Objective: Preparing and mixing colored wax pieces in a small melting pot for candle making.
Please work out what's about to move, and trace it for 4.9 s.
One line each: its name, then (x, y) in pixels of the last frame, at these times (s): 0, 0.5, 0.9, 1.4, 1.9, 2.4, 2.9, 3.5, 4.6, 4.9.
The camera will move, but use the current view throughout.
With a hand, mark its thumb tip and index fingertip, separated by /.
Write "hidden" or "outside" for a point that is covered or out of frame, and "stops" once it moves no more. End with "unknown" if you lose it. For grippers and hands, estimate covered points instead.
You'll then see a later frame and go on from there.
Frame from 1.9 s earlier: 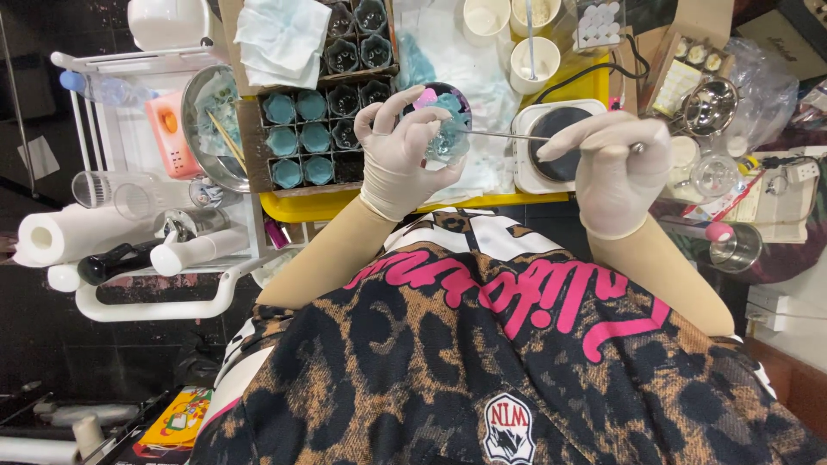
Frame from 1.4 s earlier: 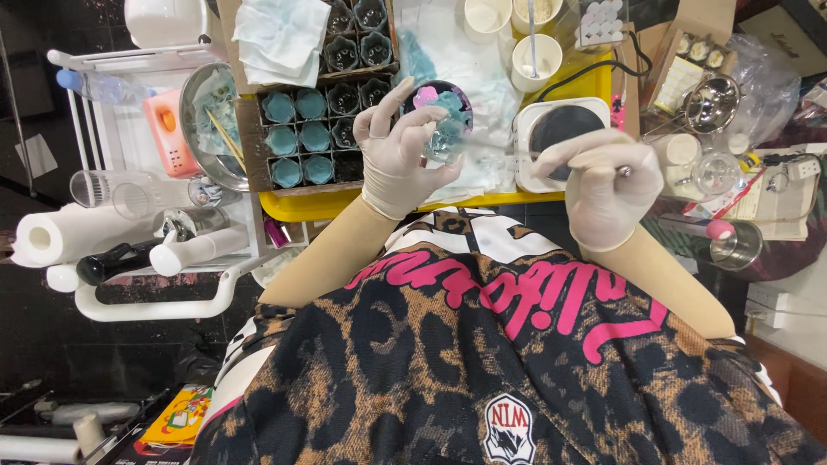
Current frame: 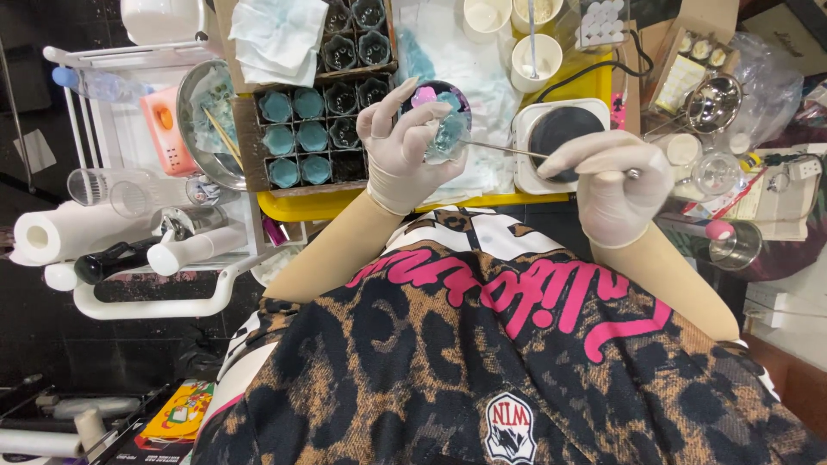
thin metal stirring rod: (545, 156) (539, 153) (542, 150) (534, 125) (471, 114) (472, 109) (478, 116) (482, 96) (481, 93) (488, 106)
small clear faceted candle glass: (445, 137) (445, 134) (443, 133) (432, 130) hidden hidden hidden hidden hidden (361, 105)
left hand: (456, 138)/(431, 131) (457, 142)/(433, 130) (457, 145)/(430, 133) (444, 145)/(427, 121) (397, 140)/(389, 89) (387, 131)/(403, 76) (383, 132)/(408, 81) (383, 102)/(411, 84) (379, 100)/(393, 69) (376, 122)/(358, 90)
right hand: (606, 178)/(591, 163) (601, 169)/(585, 157) (606, 163)/(593, 157) (596, 142)/(585, 132) (510, 116)/(497, 116) (510, 110)/(496, 110) (520, 116)/(508, 116) (544, 85)/(528, 87) (540, 85)/(525, 90) (541, 103)/(527, 104)

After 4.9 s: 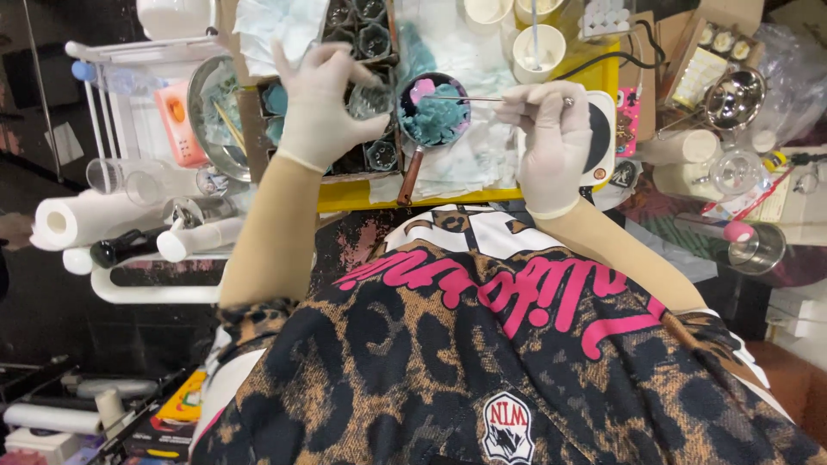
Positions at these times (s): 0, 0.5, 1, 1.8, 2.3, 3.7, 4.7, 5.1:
thin metal stirring rod: (498, 99) (449, 128) (440, 133) (464, 123) (451, 106) (417, 159) (442, 168) (435, 171)
small clear faceted candle glass: (370, 101) (348, 152) (340, 151) hidden hidden hidden hidden hidden
left hand: (385, 118)/(366, 86) (366, 160)/(338, 145) (361, 148)/(332, 132) (387, 153)/(367, 133) (368, 152)/(355, 128) (358, 129)/(353, 118) (349, 139)/(347, 125) (350, 143)/(346, 129)
right hand: (553, 96)/(538, 97) (529, 145)/(518, 139) (517, 162)/(509, 154) (497, 195)/(496, 179) (447, 182)/(453, 178) (496, 185)/(510, 194) (518, 202)/(526, 189) (506, 196)/(515, 180)

